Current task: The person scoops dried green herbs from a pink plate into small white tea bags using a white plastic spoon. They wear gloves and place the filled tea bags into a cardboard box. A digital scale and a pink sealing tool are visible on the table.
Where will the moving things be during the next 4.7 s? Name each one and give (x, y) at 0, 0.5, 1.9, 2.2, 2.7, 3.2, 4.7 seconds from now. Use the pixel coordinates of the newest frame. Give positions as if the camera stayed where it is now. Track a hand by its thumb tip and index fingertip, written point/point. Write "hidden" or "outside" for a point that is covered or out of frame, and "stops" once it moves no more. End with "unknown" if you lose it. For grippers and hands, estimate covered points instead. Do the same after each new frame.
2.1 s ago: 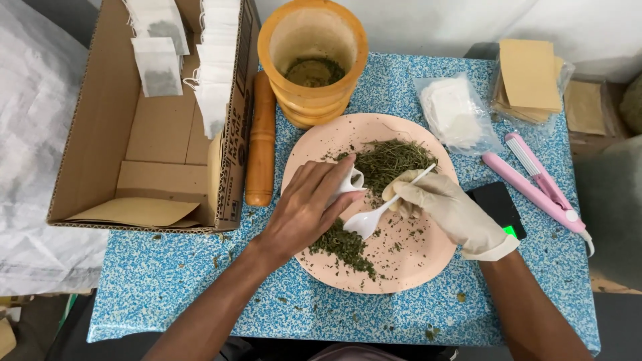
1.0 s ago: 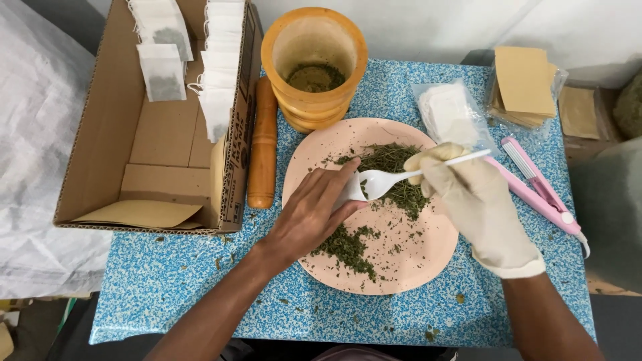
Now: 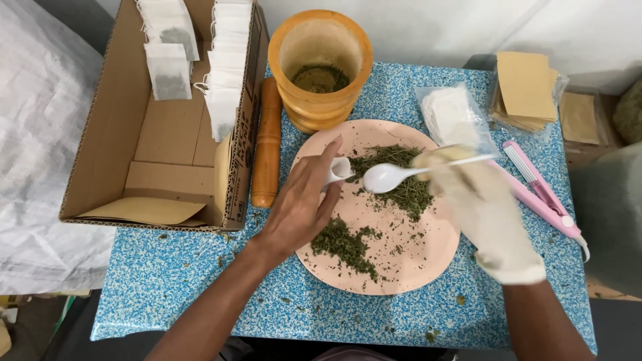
white plastic spoon: (416, 171) (377, 209) (406, 167) (397, 172) (394, 176) (427, 166) (405, 196)
white drawstring tea bag: (338, 172) (340, 177) (351, 197) (355, 198) (353, 197) (340, 187) (340, 189)
left hand: (342, 184)/(338, 141) (342, 188)/(344, 148) (359, 205)/(358, 157) (365, 210)/(361, 155) (367, 211)/(356, 151) (354, 194)/(339, 141) (346, 198)/(346, 160)
right hand: (432, 164)/(414, 165) (391, 189)/(371, 202) (424, 156)/(402, 163) (406, 169)/(391, 162) (400, 173)/(386, 168) (438, 153)/(420, 165) (427, 171)/(409, 178)

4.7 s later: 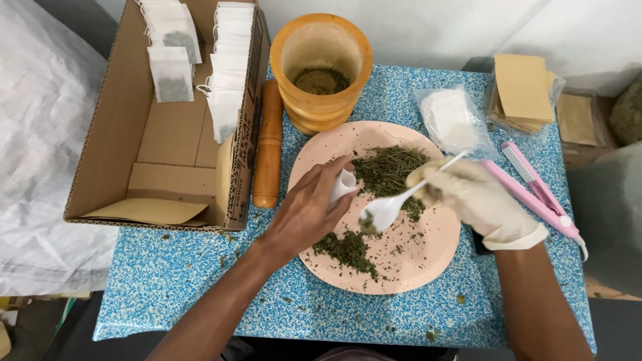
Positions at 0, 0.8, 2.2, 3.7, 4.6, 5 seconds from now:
white plastic spoon: (406, 195) (392, 187) (396, 236) stops
white drawstring tea bag: (342, 188) (345, 189) (341, 190) (372, 199) (379, 189) (376, 187)
left hand: (348, 196)/(348, 160) (360, 202)/(350, 158) (353, 192)/(347, 177) (358, 198)/(360, 169) (360, 195)/(352, 151) (357, 192)/(345, 152)
right hand: (428, 171)/(410, 178) (403, 206)/(384, 189) (401, 270)/(396, 246) (387, 194)/(379, 177) (387, 191)/(386, 183) (370, 202)/(376, 189)

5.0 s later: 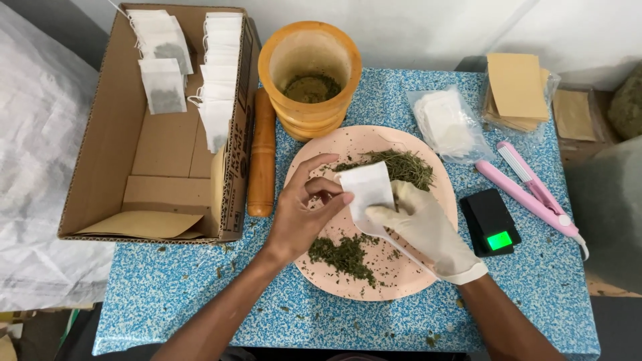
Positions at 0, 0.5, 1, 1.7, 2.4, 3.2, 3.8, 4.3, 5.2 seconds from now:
white drawstring tea bag: (368, 194) (370, 198) (370, 197) (370, 189) (366, 189) (363, 195) (496, 196) (498, 202) (498, 202)
left hand: (348, 200)/(336, 160) (352, 201)/(353, 182) (353, 202)/(354, 198) (352, 197)/(352, 201) (359, 207)/(352, 204) (356, 209)/(360, 203) (345, 193)/(346, 172) (346, 195)/(349, 175) (344, 196)/(349, 176)
right hand: (363, 209)/(369, 195) (362, 215)/(368, 202) (365, 213)/(367, 192) (371, 201)/(374, 196) (368, 196)/(372, 194) (364, 197)/(369, 188) (506, 189)/(510, 185) (524, 191)/(548, 181) (514, 198)/(543, 208)

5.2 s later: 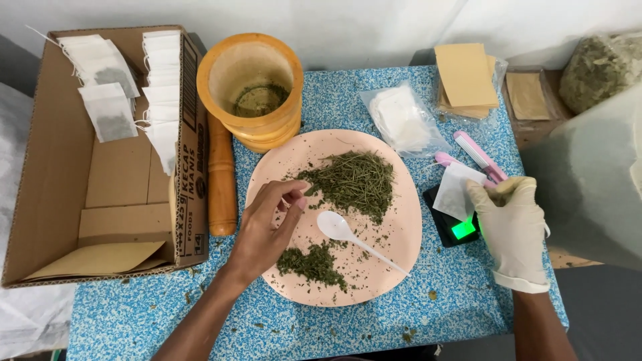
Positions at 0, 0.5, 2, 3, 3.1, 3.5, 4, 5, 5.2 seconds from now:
white drawstring tea bag: (457, 192) (438, 176) (159, 142) (167, 140) (167, 141) (168, 135) (166, 142) (169, 151) (168, 150)
left hand: (303, 206)/(307, 184) (305, 209)/(312, 190) (151, 140)/(148, 144) (162, 161)/(158, 169) (167, 171)/(162, 173) (172, 167)/(156, 176) (171, 166)/(151, 174) (151, 152)/(157, 157) (141, 151)/(160, 166)
right hand: (472, 185)/(500, 193) (456, 187)/(459, 173) (166, 98)/(172, 102) (156, 104)/(167, 106) (159, 103)/(167, 105) (177, 104)/(172, 102) (170, 127)/(173, 123) (163, 101)/(170, 112) (164, 99)/(172, 112)

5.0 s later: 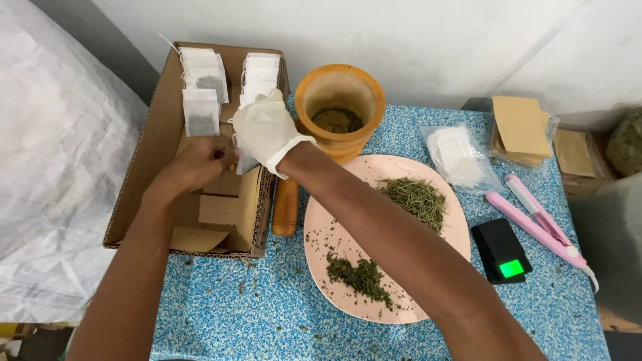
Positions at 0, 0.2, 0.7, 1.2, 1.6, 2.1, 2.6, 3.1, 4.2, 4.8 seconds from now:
white drawstring tea bag: hidden hidden hidden hidden hidden hidden hidden (465, 172) (406, 203) (388, 212)
left hand: (236, 152)/(235, 158) (228, 150)/(238, 165) (239, 156)/(239, 163) (239, 142)/(238, 168) (341, 165)/(327, 173) (469, 178)/(461, 169) (460, 171)/(457, 173) (452, 184)/(465, 165) (394, 212)/(395, 213) (388, 227)/(401, 225)
right hand: (250, 111)/(252, 121) (252, 109)/(255, 121) (251, 105)/(265, 110) (358, 186)/(347, 184) (458, 231)/(449, 219) (475, 196)/(471, 189) (462, 184)/(467, 180) (469, 181)/(470, 171) (433, 211)/(433, 205) (394, 237)/(400, 221)

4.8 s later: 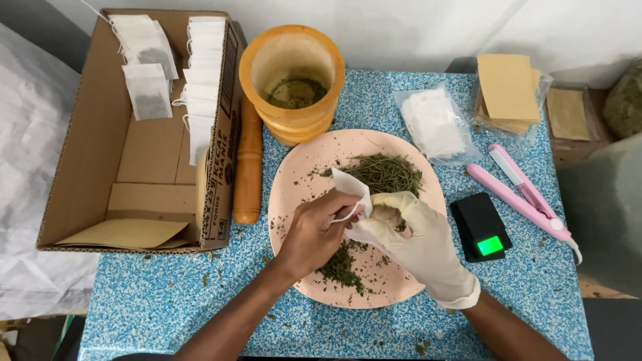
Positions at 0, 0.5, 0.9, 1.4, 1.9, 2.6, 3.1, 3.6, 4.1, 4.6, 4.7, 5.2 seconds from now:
white drawstring tea bag: (352, 193) (351, 199) (361, 223) (354, 237) (355, 221) (355, 219) (354, 220) (361, 213) (356, 213) (359, 215) (352, 213) (362, 218)
left hand: (353, 208)/(366, 206) (360, 214)/(367, 212) (372, 231)/(381, 197) (361, 217)/(367, 212) (333, 193)/(340, 177) (370, 216)/(367, 201) (363, 218)/(366, 206) (360, 207)/(363, 190) (360, 207)/(359, 187) (360, 211)/(365, 204) (368, 220)/(371, 212) (361, 214)/(367, 214)
right hand: (359, 219)/(367, 202) (374, 209)/(369, 204) (368, 224)/(367, 221) (357, 233)/(358, 232) (376, 222)/(368, 219) (384, 217)/(391, 204) (369, 220)/(365, 205) (382, 208)/(385, 205) (385, 206)/(381, 200) (390, 211)/(379, 205) (384, 212)/(373, 206) (370, 217)/(364, 207)

